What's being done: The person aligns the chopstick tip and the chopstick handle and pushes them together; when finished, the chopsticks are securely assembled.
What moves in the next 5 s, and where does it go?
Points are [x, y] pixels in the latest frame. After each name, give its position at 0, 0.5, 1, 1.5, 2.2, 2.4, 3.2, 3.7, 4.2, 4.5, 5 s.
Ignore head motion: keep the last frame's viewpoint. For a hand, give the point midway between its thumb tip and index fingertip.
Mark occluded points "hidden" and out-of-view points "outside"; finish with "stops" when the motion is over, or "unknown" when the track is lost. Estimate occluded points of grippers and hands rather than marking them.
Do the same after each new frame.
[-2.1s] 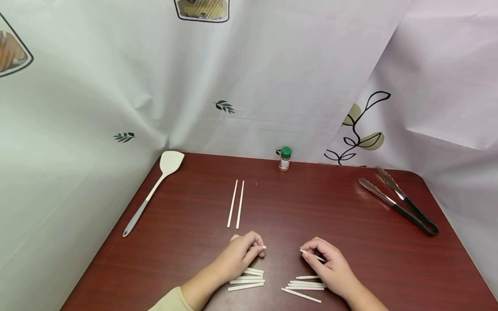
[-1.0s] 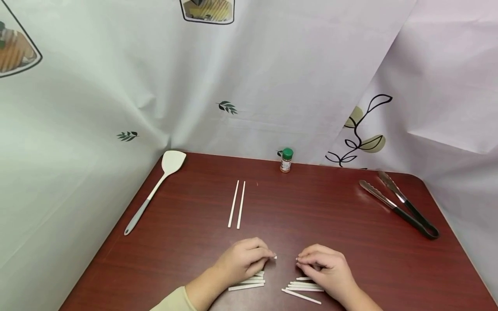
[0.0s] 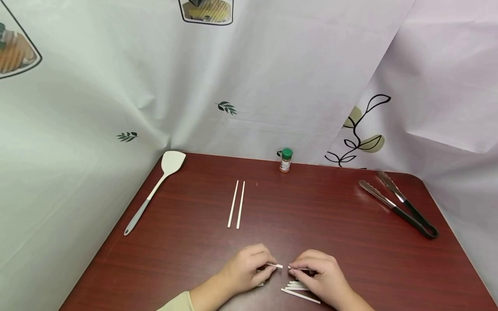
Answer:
white chopstick handle: [270, 264] [270, 268] [270, 268] [270, 270] [270, 271] [270, 272] [269, 255] [270, 246] [273, 245] [272, 244] [269, 244]
white chopstick tip: [301, 270] [299, 274] [297, 271] [298, 274] [299, 276] [298, 277] [298, 259] [299, 247] [300, 235] [294, 227] [278, 215]
left hand: [274, 270] [276, 274] [276, 274] [276, 276] [277, 279] [277, 280] [266, 259] [263, 250] [261, 255] [262, 257] [261, 260]
right hand: [288, 275] [284, 279] [284, 277] [283, 279] [282, 282] [281, 283] [294, 265] [303, 251] [304, 234] [299, 224] [278, 213]

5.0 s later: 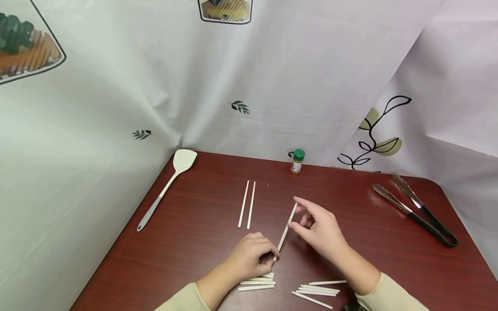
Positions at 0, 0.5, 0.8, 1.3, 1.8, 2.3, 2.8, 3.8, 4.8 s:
white chopstick handle: [280, 246] [275, 240] [273, 242] [267, 234] [262, 223] [260, 218] stops
white chopstick tip: [291, 217] [278, 208] [274, 213] [267, 207] [264, 199] [261, 194] stops
left hand: [272, 261] [270, 254] [269, 255] [262, 248] [258, 235] [255, 230] [255, 229] [259, 230] [266, 255]
right hand: [290, 214] [274, 205] [269, 211] [262, 205] [258, 196] [256, 192] [256, 192] [260, 188] [308, 229]

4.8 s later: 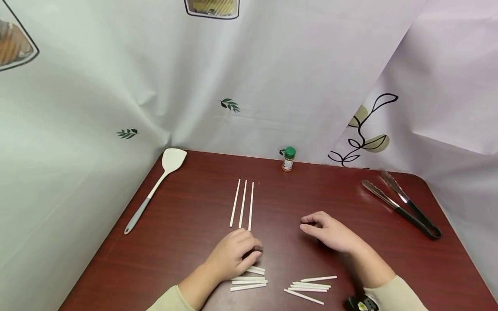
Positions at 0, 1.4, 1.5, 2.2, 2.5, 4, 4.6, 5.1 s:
white chopstick handle: [253, 269] [253, 269] [253, 269] [250, 273] [249, 273] [255, 263] [261, 268] [275, 283]
white chopstick tip: [318, 279] [318, 279] [318, 279] [315, 281] [317, 281] [318, 269] [320, 272] [312, 282]
bunch of white chopstick handles: [249, 280] [249, 280] [249, 280] [252, 279] [252, 280] [234, 275] stops
bunch of white chopstick tips: [307, 289] [307, 289] [304, 289] [304, 291] [301, 292] outside stops
left hand: [258, 254] [256, 283] [256, 283] [255, 284] [255, 285] [258, 270] [265, 273] [281, 286]
right hand: [300, 227] [297, 286] [296, 288] [297, 296] [302, 289] [305, 272] [305, 274] [296, 284]

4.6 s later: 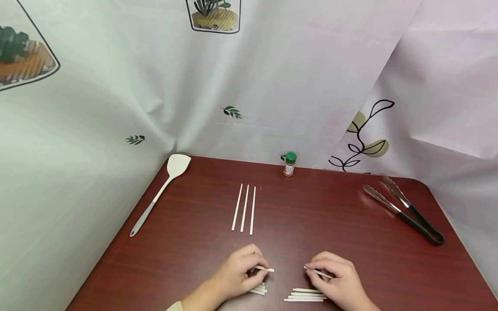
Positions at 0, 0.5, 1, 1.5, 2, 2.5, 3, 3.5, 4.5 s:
white chopstick handle: [261, 268] [274, 282] stops
white chopstick tip: [319, 273] [311, 282] [303, 290] stops
left hand: [265, 274] [281, 287] stops
right hand: [305, 275] [295, 285] [287, 296] [289, 296] [290, 297] [292, 299] [292, 302] [291, 301] [288, 298]

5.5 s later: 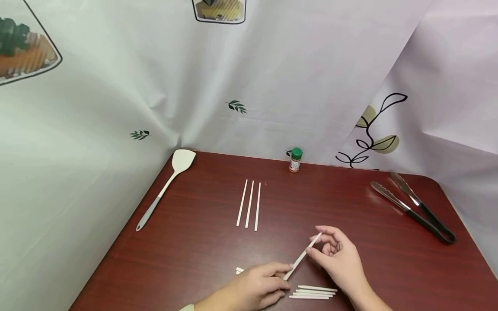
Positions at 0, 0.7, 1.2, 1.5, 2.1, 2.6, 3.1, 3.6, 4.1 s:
white chopstick handle: [289, 274] [287, 253] [281, 246] [280, 244] [273, 236] [269, 220] stops
white chopstick tip: [310, 246] [300, 223] [288, 218] [285, 222] [277, 212] [270, 197] stops
left hand: [285, 293] [284, 274] [279, 266] [279, 264] [272, 250] [268, 233] [265, 228] [266, 230] [268, 231]
right hand: [310, 243] [297, 220] [284, 218] [280, 224] [271, 217] [264, 203] [263, 199] [263, 200] [270, 207]

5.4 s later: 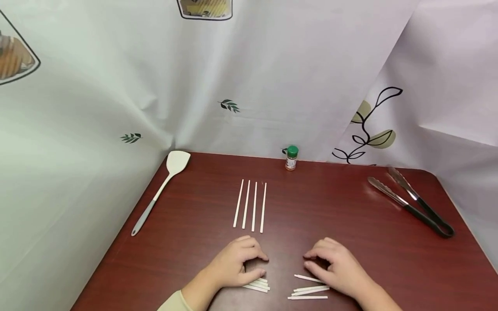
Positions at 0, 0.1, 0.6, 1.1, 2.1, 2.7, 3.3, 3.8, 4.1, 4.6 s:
white chopstick handle: [255, 277] [255, 277] [255, 276] [254, 271] [255, 261] [262, 259] [275, 281] stops
bunch of white chopstick handles: [256, 285] [256, 285] [256, 281] [255, 277] [238, 267] stops
bunch of white chopstick tips: [309, 293] [309, 293] [308, 293] [304, 290] [296, 301] stops
left hand: [263, 271] [263, 279] [263, 292] [263, 286] [263, 266] [267, 262] [282, 285] stops
right hand: [303, 266] [298, 275] [297, 297] [297, 298] [298, 279] [298, 280] [291, 293] stops

